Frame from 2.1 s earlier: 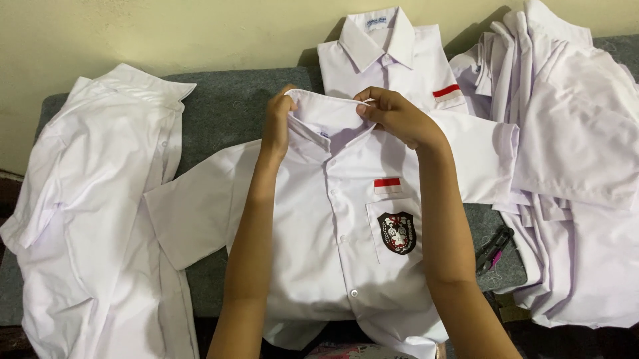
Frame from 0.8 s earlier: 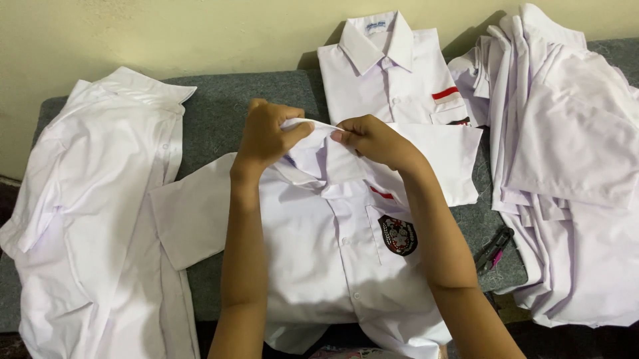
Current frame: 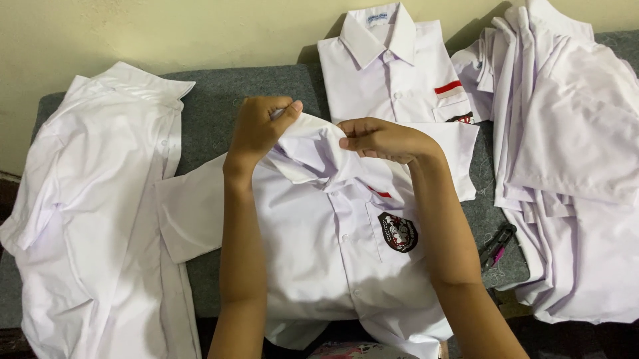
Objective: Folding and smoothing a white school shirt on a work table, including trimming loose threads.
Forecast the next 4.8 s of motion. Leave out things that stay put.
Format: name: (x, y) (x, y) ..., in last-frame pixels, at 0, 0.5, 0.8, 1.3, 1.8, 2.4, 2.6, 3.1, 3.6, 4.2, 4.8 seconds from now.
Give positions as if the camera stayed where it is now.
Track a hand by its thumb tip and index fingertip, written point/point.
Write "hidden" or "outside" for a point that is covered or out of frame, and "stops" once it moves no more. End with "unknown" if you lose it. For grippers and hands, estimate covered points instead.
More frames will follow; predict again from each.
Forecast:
left hand: (297, 105)/(286, 129) (294, 104)/(289, 127) (297, 91)/(296, 82) (321, 112)/(331, 109) (316, 99)/(328, 112) (314, 97)/(311, 113) (314, 95)/(312, 115) (312, 94)/(312, 111) (316, 98)/(319, 112) (332, 133)/(317, 96) (316, 110)/(322, 113)
right hand: (336, 142)/(336, 150) (342, 127)/(340, 139) (338, 119)/(337, 132) (356, 111)/(349, 122) (348, 138)/(340, 130) (349, 151)/(337, 145) (353, 151)/(338, 145) (358, 156)/(343, 151) (405, 131)/(415, 120) (355, 137)/(360, 112) (375, 152)/(352, 114)

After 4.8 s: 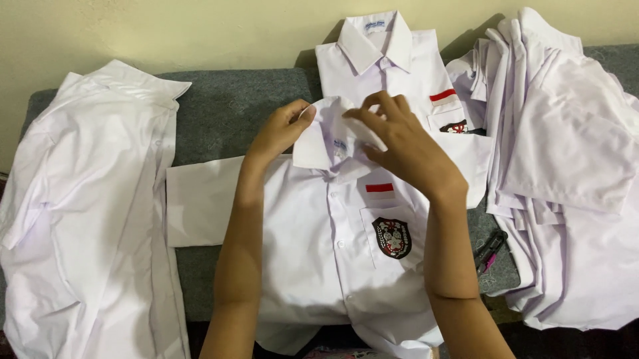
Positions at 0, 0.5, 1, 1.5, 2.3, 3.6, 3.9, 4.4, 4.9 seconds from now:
left hand: (312, 113)/(318, 116) (309, 99)/(315, 111) (313, 95)/(316, 108) (323, 134)/(320, 125) (341, 122)/(348, 127) (294, 124)/(300, 122) (292, 145)/(293, 138) (271, 128)/(264, 130) (302, 116)/(294, 115)
right hand: (369, 156)/(347, 118) (388, 144)/(366, 119) (356, 142)/(357, 135) (371, 116)/(374, 120) (355, 137)/(353, 119) (407, 128)/(380, 119) (380, 143)/(381, 139) (403, 117)/(402, 117) (337, 114)/(349, 102)

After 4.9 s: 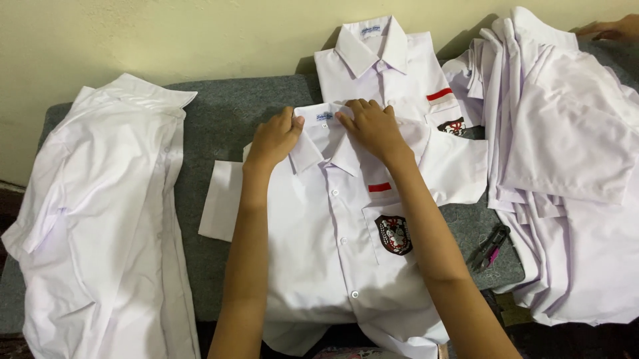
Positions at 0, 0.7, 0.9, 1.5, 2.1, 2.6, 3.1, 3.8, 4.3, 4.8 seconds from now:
left hand: (303, 119)/(296, 118) (306, 116)/(296, 116) (324, 113)/(316, 103) (317, 100)/(318, 116) (309, 101)/(305, 122) (298, 103)/(295, 123) (295, 96)/(297, 109) (303, 98)/(300, 108) (303, 95)/(301, 107) (298, 92)/(299, 106)
right hand: (337, 115)/(348, 104) (334, 109)/(340, 97) (332, 106)/(333, 96) (342, 91)/(336, 99) (351, 88)/(358, 106) (364, 99)/(369, 121) (360, 93)/(357, 109) (346, 99)/(365, 105) (306, 150)/(326, 113) (325, 178)/(318, 111)

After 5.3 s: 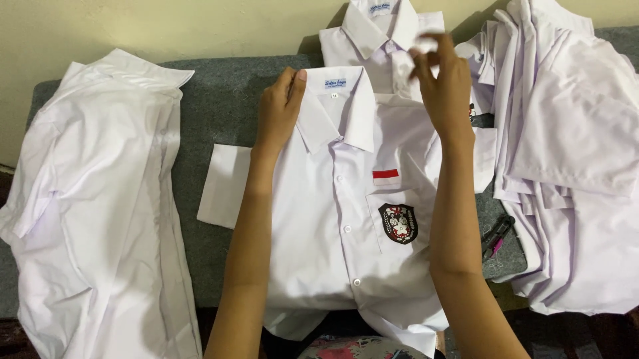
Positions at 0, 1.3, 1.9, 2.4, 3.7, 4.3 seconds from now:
white short-sleeved school shirt: (344, 218) (351, 242) (334, 256) (311, 249) (322, 118) (336, 172)
left hand: (303, 76)/(295, 96) (368, 167)/(356, 90) (253, 144)/(255, 142) (267, 204)/(221, 181) (209, 129)/(198, 128) (194, 259)/(189, 227)
right hand: (412, 49)/(417, 39) (353, 150)/(358, 134) (391, 298)/(392, 222) (377, 324)/(376, 271) (380, 165)/(387, 108) (473, 227)/(448, 201)

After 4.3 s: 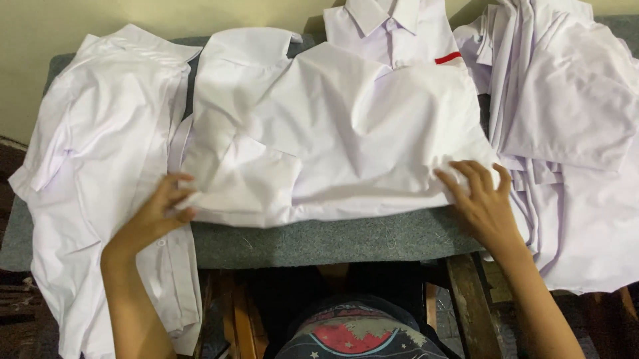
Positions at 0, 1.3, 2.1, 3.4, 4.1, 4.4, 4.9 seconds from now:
white short-sleeved school shirt: (334, 140) (340, 149) (331, 160) (340, 184) (339, 182) (341, 174) (339, 170)
left hand: (197, 211)/(193, 183) (204, 297)/(239, 298) (189, 250)/(198, 243) (210, 136)/(209, 134) (215, 75)/(206, 82) (198, 68)/(197, 76) (204, 71)/(202, 74)
right hand: (464, 197)/(440, 168) (522, 201)/(536, 188) (515, 200)/(516, 199) (471, 100)/(468, 113) (419, 122)/(423, 135) (456, 87)/(449, 75) (479, 40)/(474, 71)

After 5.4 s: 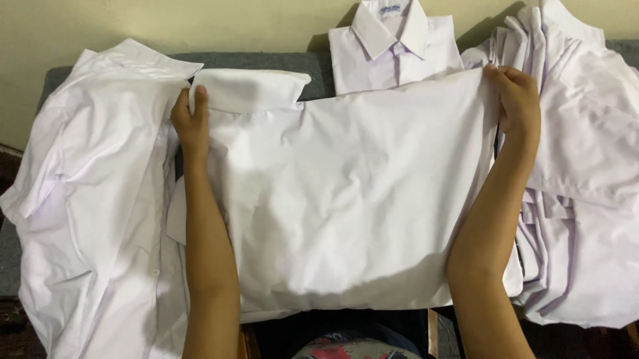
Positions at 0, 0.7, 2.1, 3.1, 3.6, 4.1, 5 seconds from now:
left hand: (200, 86)/(207, 94) (205, 84)/(201, 110) (266, 95)/(272, 78) (194, 187)/(193, 177) (177, 277)/(169, 276) (179, 277)/(185, 297) (210, 299)/(211, 298)
right hand: (489, 65)/(490, 83) (490, 72)/(510, 77) (311, 137)/(310, 114) (358, 210)/(349, 198) (503, 248)/(500, 238) (513, 262)/(518, 266) (520, 281)/(527, 283)

